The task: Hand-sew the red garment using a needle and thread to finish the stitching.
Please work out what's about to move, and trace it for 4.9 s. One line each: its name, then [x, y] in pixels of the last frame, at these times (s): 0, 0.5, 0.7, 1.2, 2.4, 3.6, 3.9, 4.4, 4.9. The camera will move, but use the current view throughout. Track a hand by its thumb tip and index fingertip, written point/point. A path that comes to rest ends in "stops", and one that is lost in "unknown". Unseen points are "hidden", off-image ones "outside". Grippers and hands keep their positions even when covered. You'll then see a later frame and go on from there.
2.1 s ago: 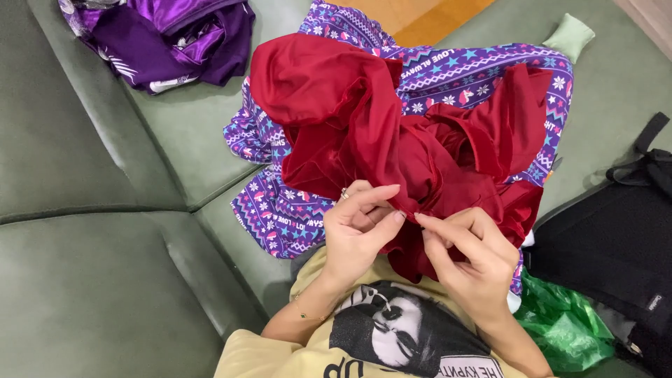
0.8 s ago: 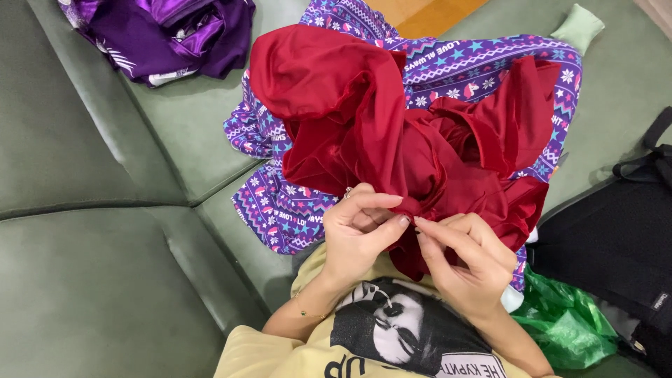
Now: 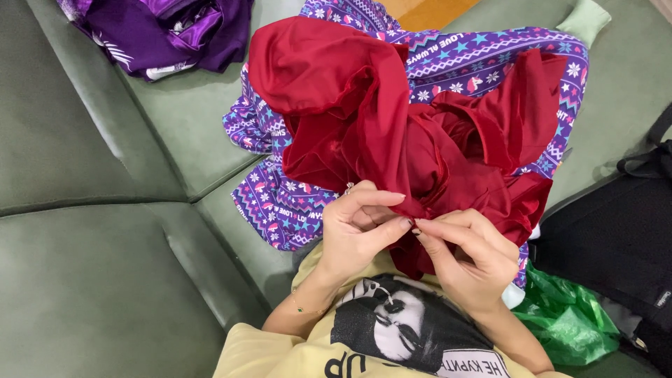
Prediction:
left hand: [408, 223]/[399, 199] [406, 219]/[398, 187] [397, 207]/[393, 192] [391, 217]/[385, 190] [402, 224]/[396, 193] [393, 215]/[386, 190] [393, 216]/[388, 192] [398, 222]/[393, 189] [398, 224]/[394, 195]
right hand: [417, 226]/[424, 221] [427, 226]/[427, 219] [423, 226]/[421, 219] [429, 217]/[416, 219] [414, 227]/[416, 229] [423, 218]/[415, 223] [420, 223]/[412, 227] [419, 220]/[411, 229] [408, 224]/[410, 230]

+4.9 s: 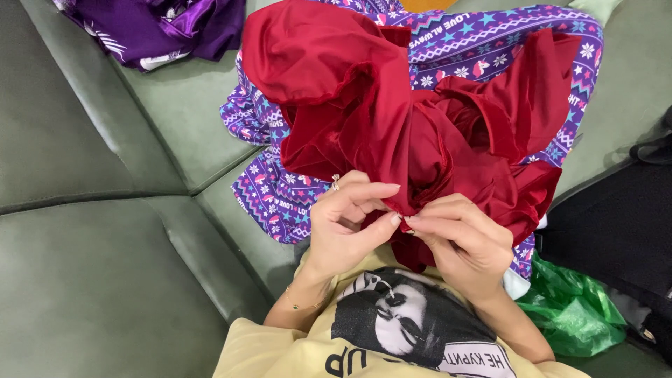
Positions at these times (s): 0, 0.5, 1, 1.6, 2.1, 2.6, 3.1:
left hand: [398, 218]/[394, 187] [398, 213]/[394, 168] [389, 203]/[387, 176] [393, 207]/[387, 177] [393, 211]/[387, 177] [392, 211]/[384, 182] [398, 217]/[394, 182]
right hand: [409, 218]/[411, 224] [414, 209]/[407, 211] [419, 210]/[405, 208] [412, 212]/[407, 208] [417, 209]/[408, 213] [413, 215]/[408, 215] [415, 205]/[409, 215]

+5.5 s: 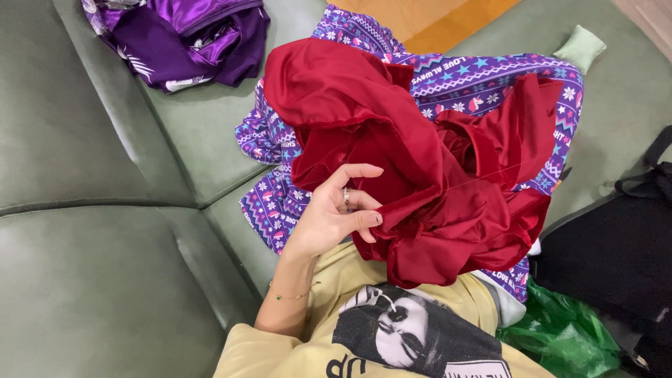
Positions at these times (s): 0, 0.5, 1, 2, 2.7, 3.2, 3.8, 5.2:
red velvet garment: [420, 166] [418, 168] [422, 169] [452, 174] [415, 151] stops
left hand: [380, 221]/[379, 173] [371, 224]/[375, 177] [396, 194]/[401, 189] [336, 37]/[331, 25] [417, 198]/[424, 188] [411, 200]/[407, 174] [414, 207]/[405, 184] [413, 212]/[404, 184]

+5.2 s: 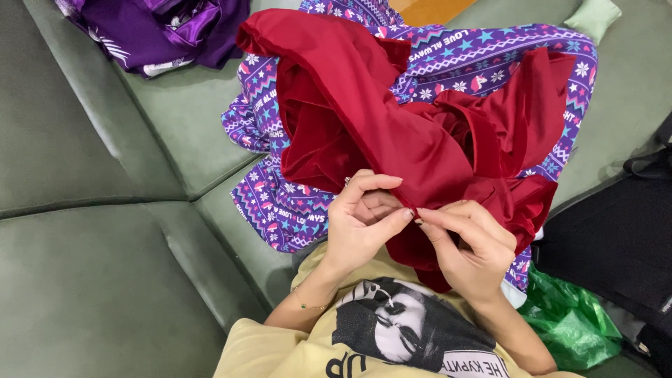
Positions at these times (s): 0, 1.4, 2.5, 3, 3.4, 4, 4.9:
sewing needle with thread: [416, 213] [409, 219] [408, 222] [408, 215] [402, 217] [401, 221] [397, 216]
left hand: [410, 211]/[400, 181] [402, 215]/[395, 194] [403, 222]/[398, 189] [394, 210]/[388, 186] [392, 211]/[384, 186] [397, 218]/[390, 188] [386, 211]/[380, 191]
right hand: [421, 212]/[423, 214] [423, 228]/[417, 218] [420, 218]/[415, 224] [420, 217]/[414, 219] [416, 219]/[409, 221] [415, 217]/[410, 224] [410, 218]/[404, 220]

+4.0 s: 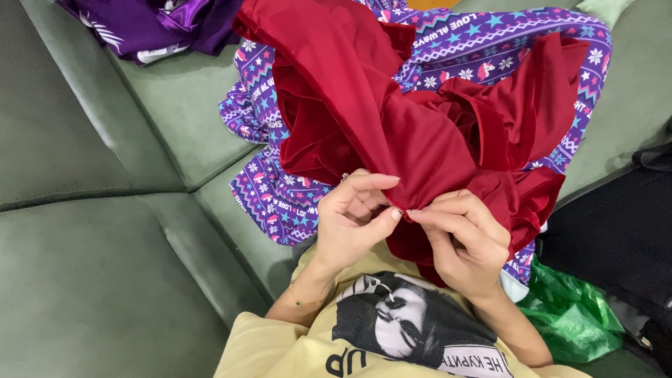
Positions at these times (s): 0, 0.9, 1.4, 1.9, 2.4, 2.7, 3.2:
left hand: [401, 211]/[395, 179] [390, 202]/[383, 182] [393, 207]/[387, 179] [387, 202]/[384, 182] [383, 202]/[378, 180] [387, 204]/[382, 181] [396, 204]/[391, 178]
right hand: [421, 209]/[415, 217] [415, 210]/[409, 212] [420, 205]/[410, 213] [419, 204]/[411, 209] [416, 205]/[410, 210] [412, 207]/[406, 212] [416, 198]/[402, 209]

